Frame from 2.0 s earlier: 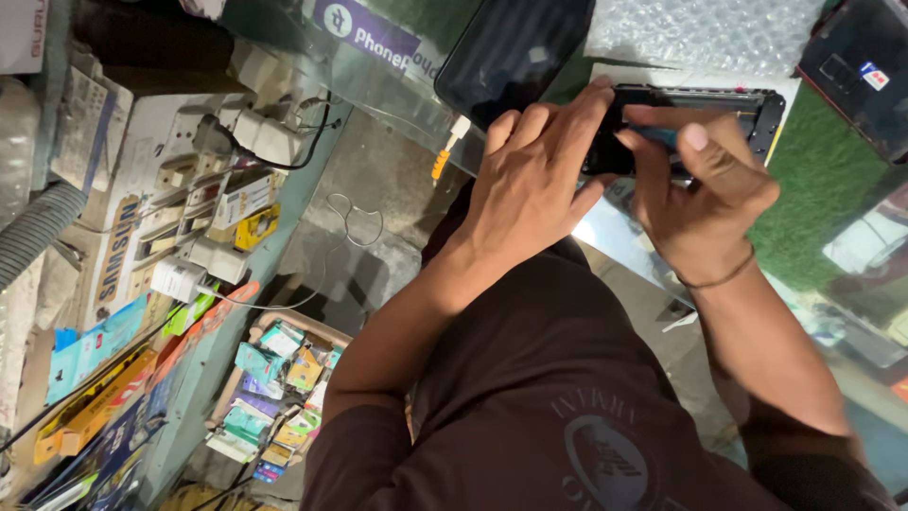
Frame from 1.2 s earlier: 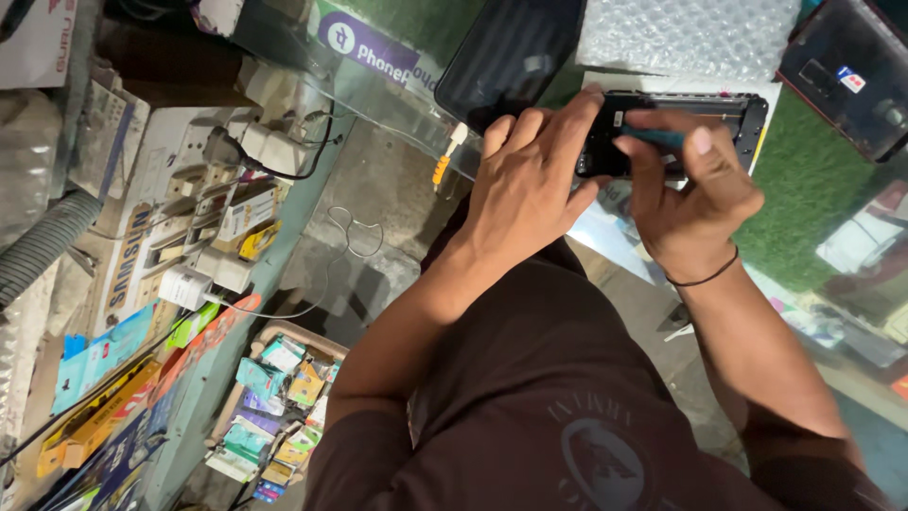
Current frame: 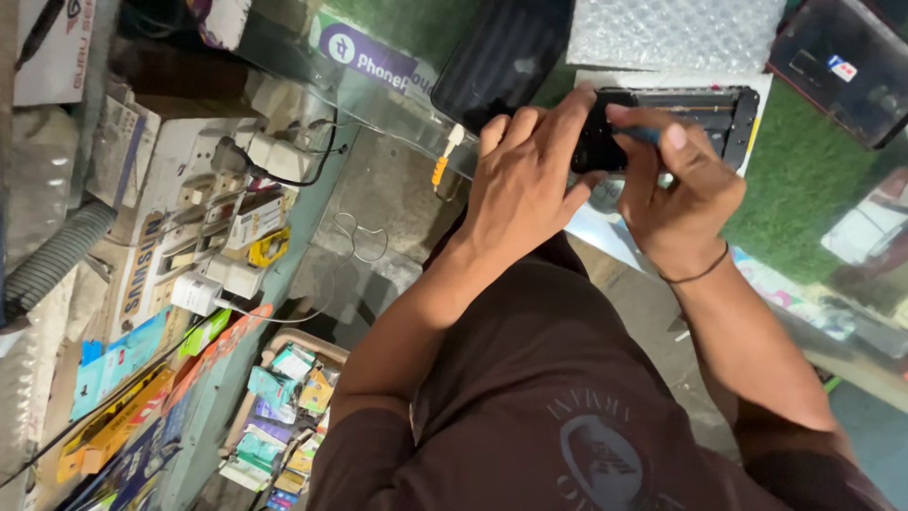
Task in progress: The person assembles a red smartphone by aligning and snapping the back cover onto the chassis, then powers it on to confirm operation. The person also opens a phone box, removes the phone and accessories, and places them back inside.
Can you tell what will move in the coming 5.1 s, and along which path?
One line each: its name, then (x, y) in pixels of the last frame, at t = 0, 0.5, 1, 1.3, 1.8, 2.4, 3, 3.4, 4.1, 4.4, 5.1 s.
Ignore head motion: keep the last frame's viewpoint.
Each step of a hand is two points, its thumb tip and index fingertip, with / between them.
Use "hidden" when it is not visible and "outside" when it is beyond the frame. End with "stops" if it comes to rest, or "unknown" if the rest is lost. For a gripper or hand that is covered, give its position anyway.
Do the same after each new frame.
black opened smartphone chassis: (664, 125) (663, 124) (660, 128) (657, 128) (668, 138) (753, 179) (755, 205) (764, 209) (762, 192) (755, 192) (760, 178)
small blue screwdriver: (641, 133) (638, 130) (855, 114) (833, 158) (714, 118) (792, 185) (796, 202) (801, 210) (802, 194) (801, 194) (813, 180)
left hand: (598, 175)/(586, 92) (594, 176)/(585, 90) (592, 180)/(583, 78) (585, 178)/(590, 80) (610, 195)/(633, 84) (707, 198)/(705, 158) (743, 215)/(740, 174) (778, 211)/(779, 167) (759, 194)/(764, 131) (763, 197)/(752, 147) (732, 199)/(712, 135)
right hand: (640, 132)/(670, 117) (641, 121)/(656, 99) (851, 123)/outside (794, 174)/(862, 125) (671, 177)/(711, 87) (680, 197)/(814, 139) (679, 217)/(817, 166) (678, 218)/(823, 167) (678, 219)/(819, 158) (679, 210)/(819, 159) (695, 204)/(825, 155)

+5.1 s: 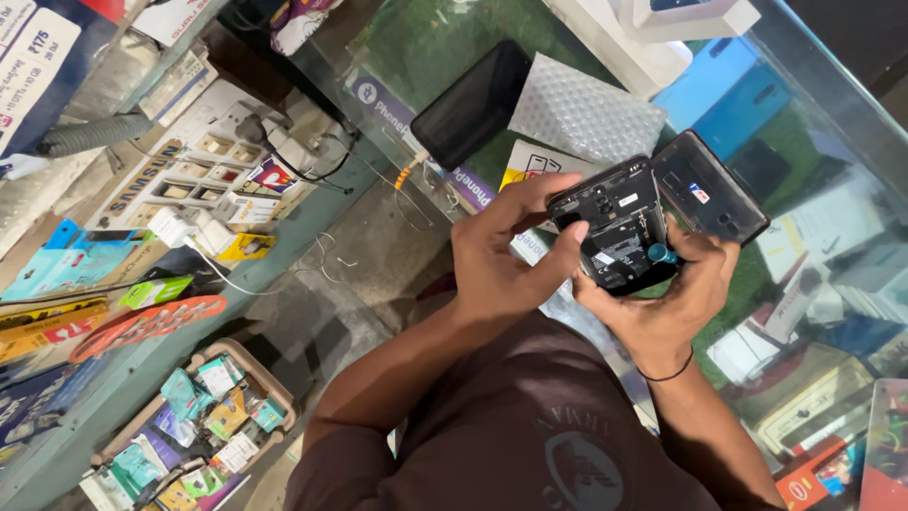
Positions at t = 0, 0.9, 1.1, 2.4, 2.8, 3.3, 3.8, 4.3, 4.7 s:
black opened smartphone chassis: (616, 230) (612, 223) (610, 222) (608, 222) (605, 223) (600, 225) (597, 227) (597, 226) (611, 227)
small blue screwdriver: (663, 254) (660, 250) (657, 250) (656, 248) (651, 249) (647, 252) (644, 254) (644, 255) (657, 257)
left hand: (583, 225)/(571, 174) (564, 205)/(565, 175) (559, 204)/(558, 173) (574, 211)/(562, 170) (569, 213)/(559, 173) (560, 206)/(551, 174) (560, 200)/(554, 181) (559, 199)/(554, 180) (568, 205)/(569, 167)
right hand: (585, 259)/(668, 234) (576, 258)/(667, 230) (578, 262)/(667, 234) (577, 261)/(665, 234) (573, 265)/(661, 233) (565, 265)/(659, 236) (564, 263)/(658, 240) (565, 266)/(658, 240) (575, 261)/(672, 232)

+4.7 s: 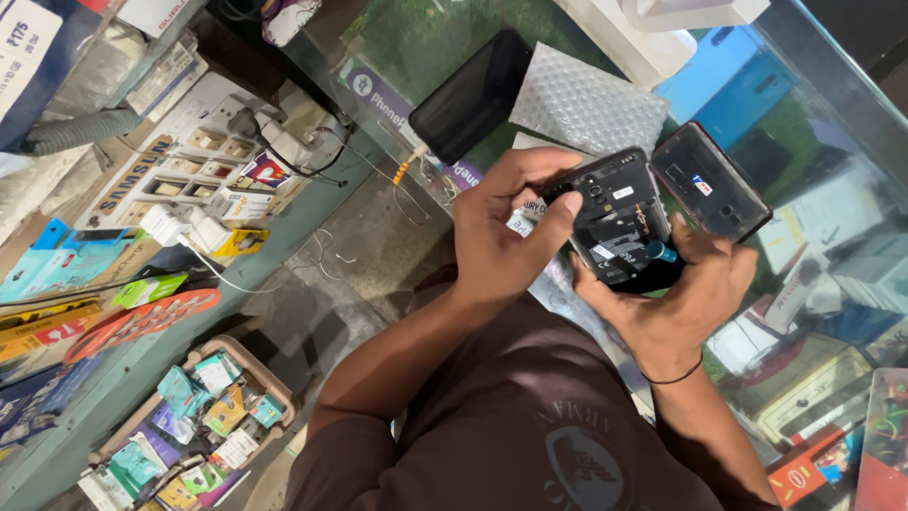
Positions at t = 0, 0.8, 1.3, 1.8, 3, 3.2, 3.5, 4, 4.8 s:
black opened smartphone chassis: (616, 221) (606, 234) (597, 224) (597, 221) (558, 219) (559, 219) (520, 208) (515, 207) (529, 204)
small blue screwdriver: (661, 251) (651, 262) (645, 250) (645, 247) (645, 256) (646, 260) (609, 228) (557, 182) (580, 197)
left hand: (572, 199)/(573, 162) (581, 189)/(582, 176) (543, 169)/(573, 164) (526, 175)/(563, 174) (568, 264)/(555, 176) (566, 267)/(551, 181) (522, 235)/(524, 170) (510, 221)/(527, 166) (528, 225)/(542, 168)
right hand: (577, 256)/(676, 226) (566, 268)/(667, 236) (570, 263)/(653, 237) (565, 268)/(651, 242) (588, 256)/(589, 245) (585, 256)/(585, 245) (603, 237)/(595, 187) (591, 217)/(591, 198) (685, 196)/(700, 192)

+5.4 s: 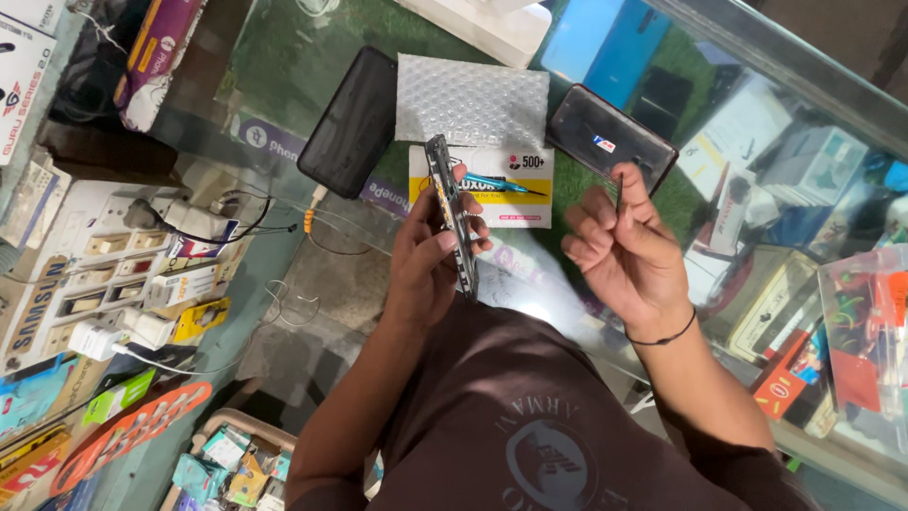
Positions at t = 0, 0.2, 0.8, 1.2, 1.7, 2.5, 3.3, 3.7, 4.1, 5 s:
black opened smartphone chassis: (453, 216) (452, 217) (458, 221) (466, 225) (467, 226) (467, 224) (472, 224) (463, 222) (466, 203) (452, 285)
red phone back cover with dark inside: (611, 142) (611, 142) (611, 142) (611, 142) (611, 142) (620, 157) (627, 189) (625, 194) (619, 246) (597, 319)
small black SIM tray: (619, 193) (618, 206) (615, 253) (611, 265) hidden hidden hidden hidden hidden hidden
left hand: (453, 239)/(459, 172) (453, 240)/(459, 174) (456, 242)/(463, 177) (465, 251)/(474, 180) (467, 248)/(478, 181) (465, 248)/(475, 178) (469, 246)/(481, 179) (468, 250)/(483, 175) (501, 291)/(536, 156) (509, 389)/(560, 257)
right hand: (630, 219)/(625, 175) (632, 231)/(617, 188) (602, 247)/(650, 248) (615, 261)/(623, 273) (600, 285)/(587, 261) (654, 202)/(702, 149) (694, 212)/(724, 161) (684, 241)/(738, 179) (651, 317)/(724, 292) (581, 333)/(602, 342)

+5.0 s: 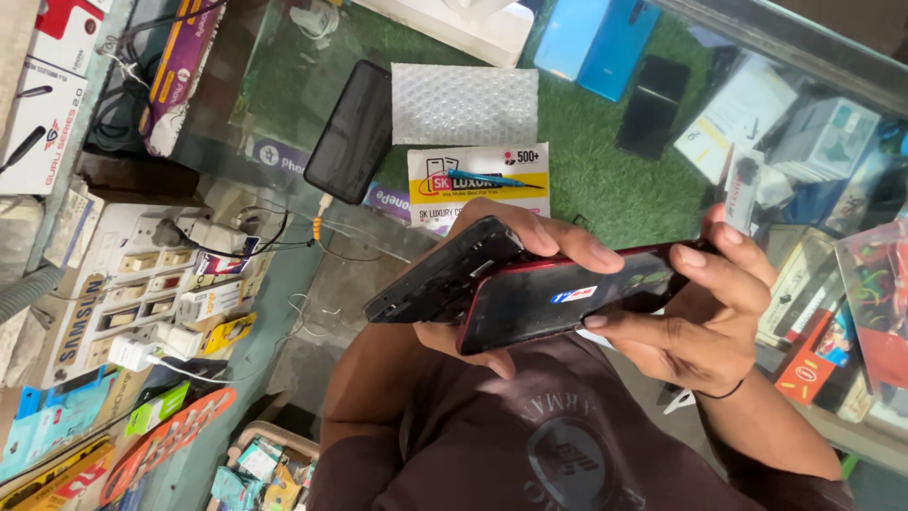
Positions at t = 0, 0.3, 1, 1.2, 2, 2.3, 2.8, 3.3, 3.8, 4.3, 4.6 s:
black opened smartphone chassis: (443, 273) (446, 277) (433, 261) (433, 258) (466, 208) (501, 210) (529, 212) (515, 226) hidden hidden hidden
red phone back cover with dark inside: (582, 295) (583, 299) (582, 289) (581, 282) (595, 244) (730, 248) (566, 214) (538, 214) (539, 222) (544, 235) (543, 237)
left hand: (505, 371)/(543, 239) (501, 375)/(547, 247) (499, 370)/(530, 233) (504, 365)/(530, 226) (523, 315)/(552, 166) (477, 225)/(570, 133) (473, 199)/(567, 183) (474, 201)/(582, 183) (466, 200)/(596, 179) (459, 210)/(605, 211) (462, 216)/(607, 213)
right hand: (582, 320)/(601, 326) (585, 325)/(603, 333) (598, 314)/(628, 319) (596, 307)/(628, 310) (636, 308)/(747, 199) (870, 288)/(847, 150) (548, 195)/(598, 94) (513, 224)/(585, 136) (508, 332)/(550, 230) (497, 332)/(549, 248) (498, 332)/(551, 249)

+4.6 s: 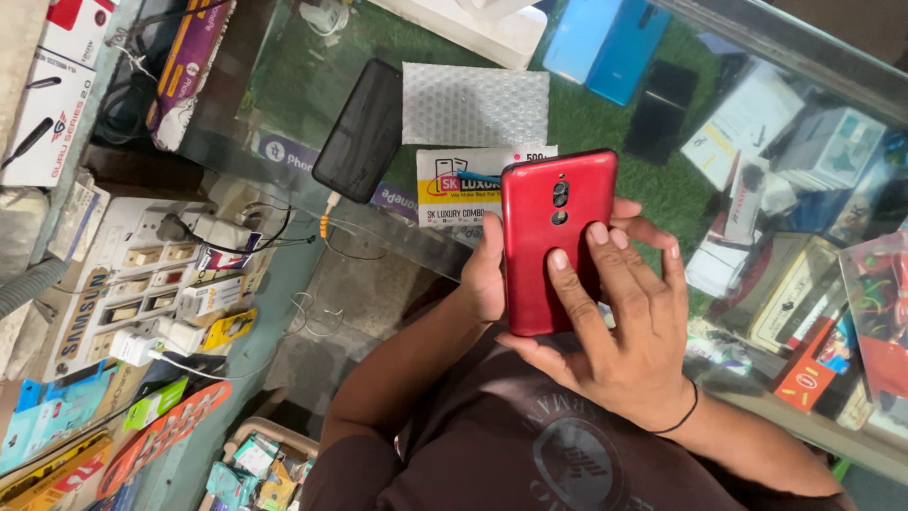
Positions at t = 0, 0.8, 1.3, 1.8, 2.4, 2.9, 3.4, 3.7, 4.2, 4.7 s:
black opened smartphone chassis: hidden hidden hidden hidden hidden hidden hidden (572, 231) (599, 251) (508, 238)
red phone back cover with dark inside: (559, 241) (556, 232) (559, 232) (556, 231) (555, 231) (566, 237) (571, 233) (626, 227) (704, 227) (655, 212)
left hand: (474, 218)/(619, 218) (490, 207)/(612, 194) (495, 211)/(615, 190) (489, 210)/(610, 186) (495, 211)/(607, 185) (513, 214)/(612, 190) (522, 199)/(613, 192) (534, 189)/(635, 182) (565, 204)/(640, 207) (504, 224)/(505, 192)
right hand: (505, 334)/(561, 253) (514, 333)/(562, 239) (519, 334)/(566, 236) (522, 335)/(562, 238) (522, 334)/(563, 237) (538, 341)/(579, 242) (550, 338)/(593, 240) (629, 319)/(663, 271) (742, 304)/(740, 291) (688, 269)/(689, 258)

